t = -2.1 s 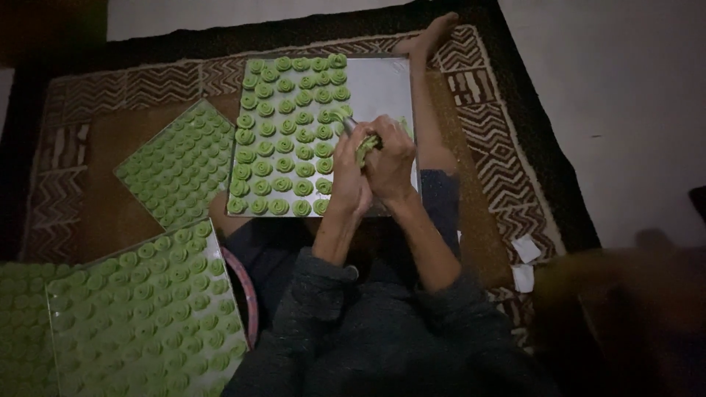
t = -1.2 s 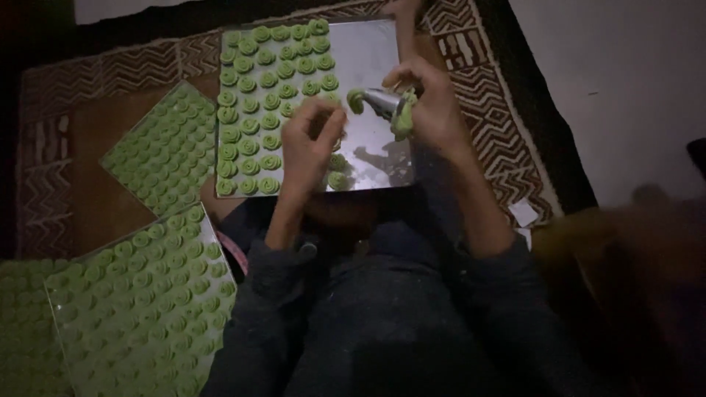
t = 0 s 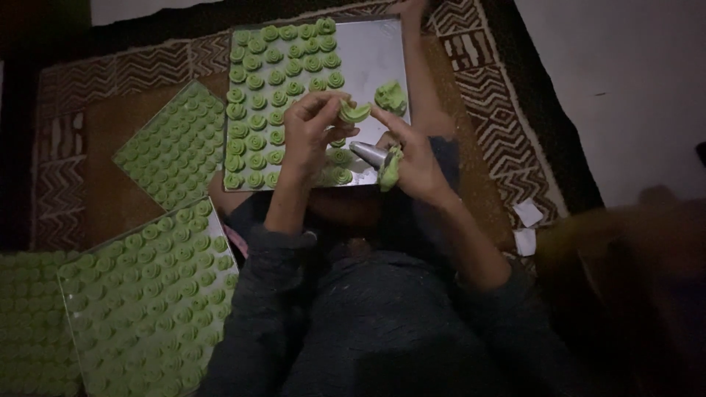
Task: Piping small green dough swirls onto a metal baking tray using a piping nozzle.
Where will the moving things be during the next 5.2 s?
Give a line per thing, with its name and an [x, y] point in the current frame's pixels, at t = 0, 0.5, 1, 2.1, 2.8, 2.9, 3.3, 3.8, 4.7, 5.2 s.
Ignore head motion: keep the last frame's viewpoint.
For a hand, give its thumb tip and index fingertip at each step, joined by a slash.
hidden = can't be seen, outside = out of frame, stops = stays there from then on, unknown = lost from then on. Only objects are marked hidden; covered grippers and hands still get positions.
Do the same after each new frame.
metal piping nozzle: [371, 154] [380, 132] [412, 109] [406, 68] [341, 102] [336, 102] [321, 111] [311, 110] [321, 194] [346, 205]
small wad of green dough: [390, 168] [400, 143] [428, 122] [419, 91] [365, 119] [359, 119] [360, 109] [338, 113] [367, 141] [370, 165]
green dough swirl: [354, 111] [361, 97] [328, 8] hidden [334, 21] stops
left hand: [336, 98]/[343, 99] [358, 86]/[361, 78] [329, 10]/outside [344, 5]/outside [337, 92]/[355, 93] [325, 94]/[341, 89] [307, 94]/[326, 87] [292, 96]/[320, 80] [308, 183]/[324, 184] [350, 199]/[353, 203]
right hand: [369, 158]/[373, 106] [375, 135]/[381, 79] [408, 127]/[409, 72] [414, 79]/[419, 63] [361, 110]/[357, 92] [344, 109]/[346, 66] [390, 99]/[387, 69] [368, 120]/[336, 77] [371, 151]/[363, 131] [377, 167]/[361, 157]

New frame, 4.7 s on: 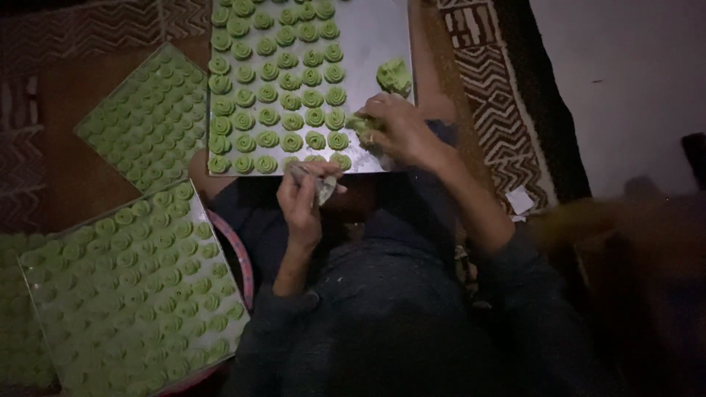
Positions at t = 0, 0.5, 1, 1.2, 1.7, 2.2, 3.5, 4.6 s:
metal piping nozzle: [317, 184] [342, 196] [345, 196] [344, 198] [343, 195] stops
lump of green dough: [394, 76] [394, 76] [394, 76] [394, 76] [394, 76] [394, 76] [394, 76] [390, 122]
small wad of green dough: [363, 128] [366, 154] [374, 162] [381, 151] [374, 158] [379, 132] [356, 124] hidden
left hand: [304, 172]/[319, 174] [347, 191]/[350, 194] [347, 181]/[355, 184] [349, 187]/[354, 185] [346, 184]/[351, 185] [345, 183]/[351, 183] [349, 184]/[350, 186] [352, 180]/[354, 180]
right hand: [367, 139]/[359, 117] [373, 155]/[356, 144] [386, 157]/[370, 151] [388, 148]/[369, 132] [387, 152]/[372, 144] [388, 131]/[374, 114] [359, 135]/[360, 122] [393, 123]/[395, 108]

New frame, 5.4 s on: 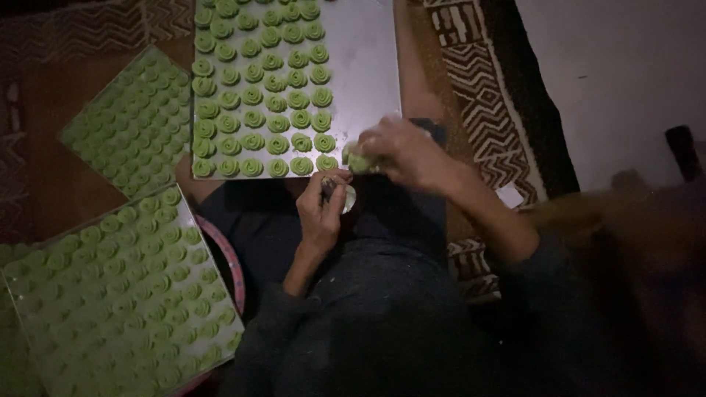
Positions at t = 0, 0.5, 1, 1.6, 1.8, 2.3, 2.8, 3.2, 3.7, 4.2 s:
metal piping nozzle: [338, 194] [339, 196] [339, 194] [324, 87] [353, 56] [369, 54] [375, 56] [364, 49] [357, 50] [350, 52]
lump of green dough: [360, 157] [347, 137] [369, 59] [375, 97] [383, 89] [395, 94] [401, 113] stops
left hand: [340, 182]/[346, 181] [344, 185]/[346, 179] [344, 189]/[348, 174] [317, 68]/[332, 63] [349, 41]/[368, 36] [364, 42]/[381, 43] [383, 38]/[391, 51] [349, 33]/[378, 33] [364, 40]/[377, 38] [358, 43]/[372, 44]
right hand: [373, 167]/[365, 159] [354, 142]/[366, 139] [386, 64]/[358, 9] [364, 118]/[370, 70] [383, 101]/[382, 80] [399, 101]/[394, 83] [423, 52]/[426, 29] [365, 88]/[361, 67] [376, 73]/[368, 46] [370, 89]/[368, 50]

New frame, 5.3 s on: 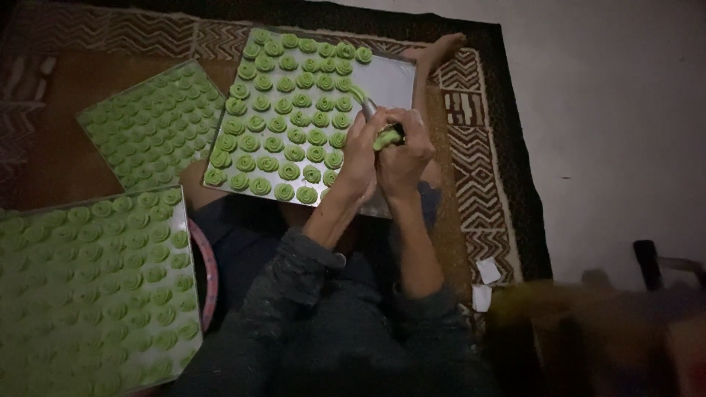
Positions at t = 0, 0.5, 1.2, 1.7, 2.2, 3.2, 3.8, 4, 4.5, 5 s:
metal piping nozzle: [371, 111] [371, 112] [408, 129] [402, 152] [388, 186] [435, 174] [429, 181] [422, 172] [355, 138] [333, 136]
green dough swirl: [357, 94] [356, 98] [384, 115] [386, 152] [365, 141] [365, 190] [365, 199] stops
left hand: [375, 113]/[375, 105] [375, 116]/[385, 109] [386, 143]/[392, 129] [376, 140]/[384, 132] [338, 126]/[342, 128] [351, 187]/[358, 180] [342, 189]/[359, 185] [351, 187]/[360, 179] [366, 134]/[370, 129] [323, 119]/[336, 111]
right hand: [380, 114]/[385, 115] [378, 114]/[385, 119] [419, 123]/[426, 111] [401, 151]/[407, 128] [409, 155]/[388, 143] [430, 173]/[443, 136] [418, 176]/[433, 143] [416, 172]/[433, 149] [367, 147]/[375, 136] [348, 151]/[371, 105]

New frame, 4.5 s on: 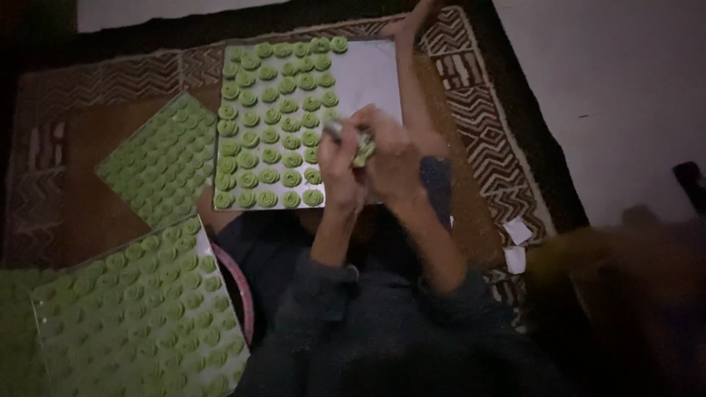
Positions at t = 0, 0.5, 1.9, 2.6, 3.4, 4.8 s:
metal piping nozzle: [340, 132] [317, 136] [328, 132] [330, 136] [334, 123] [397, 117]
green dough swirl: hidden hidden hidden hidden [317, 106] [366, 114]
left hand: [349, 126]/[354, 120] [304, 121]/[318, 109] [333, 131]/[338, 115] [331, 131]/[347, 121] [339, 122]/[344, 112] [355, 145]/[357, 138]
right hand: [355, 139]/[360, 126] [335, 148]/[345, 98] [347, 148]/[359, 97] [342, 167]/[341, 122] [348, 121]/[351, 125] [395, 116]/[403, 97]

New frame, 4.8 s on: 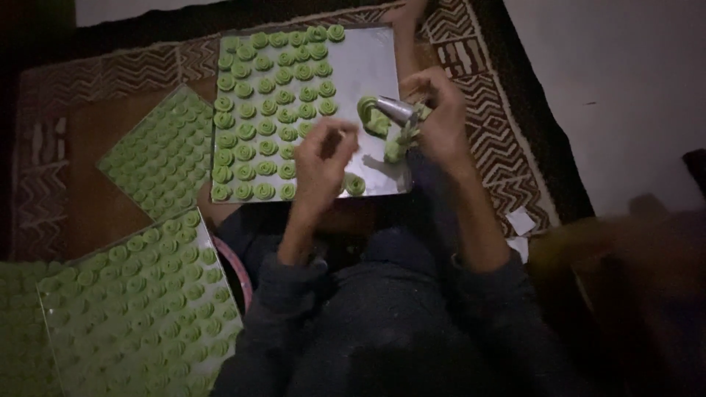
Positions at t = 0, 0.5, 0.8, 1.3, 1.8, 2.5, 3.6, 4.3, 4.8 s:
metal piping nozzle: [398, 111] [385, 127] [399, 117] [373, 166] [375, 170] [413, 147] [346, 120] [337, 122] [330, 120]
lump of green dough: [378, 122] [378, 122] [378, 122] [378, 122] [378, 122] [378, 122] hidden [369, 128] [348, 129]
green dough swirl: [366, 108] [362, 134] [357, 124] [350, 121] [365, 133] [354, 162] hidden hidden hidden
left hand: [355, 140]/[357, 133] [358, 119]/[363, 115] [337, 108]/[341, 108] [331, 106]/[334, 106] [355, 121]/[355, 108] [352, 161]/[357, 154] [347, 111]/[358, 118] [364, 139]/[350, 109] [344, 125]/[341, 112]
right hand: [396, 110]/[404, 90] [388, 116]/[388, 103] [401, 105]/[407, 80] [372, 166]/[374, 129] [369, 173]/[366, 113] [402, 151]/[409, 99] [365, 134]/[361, 116] [388, 111]/[386, 100] [366, 143]/[352, 99]

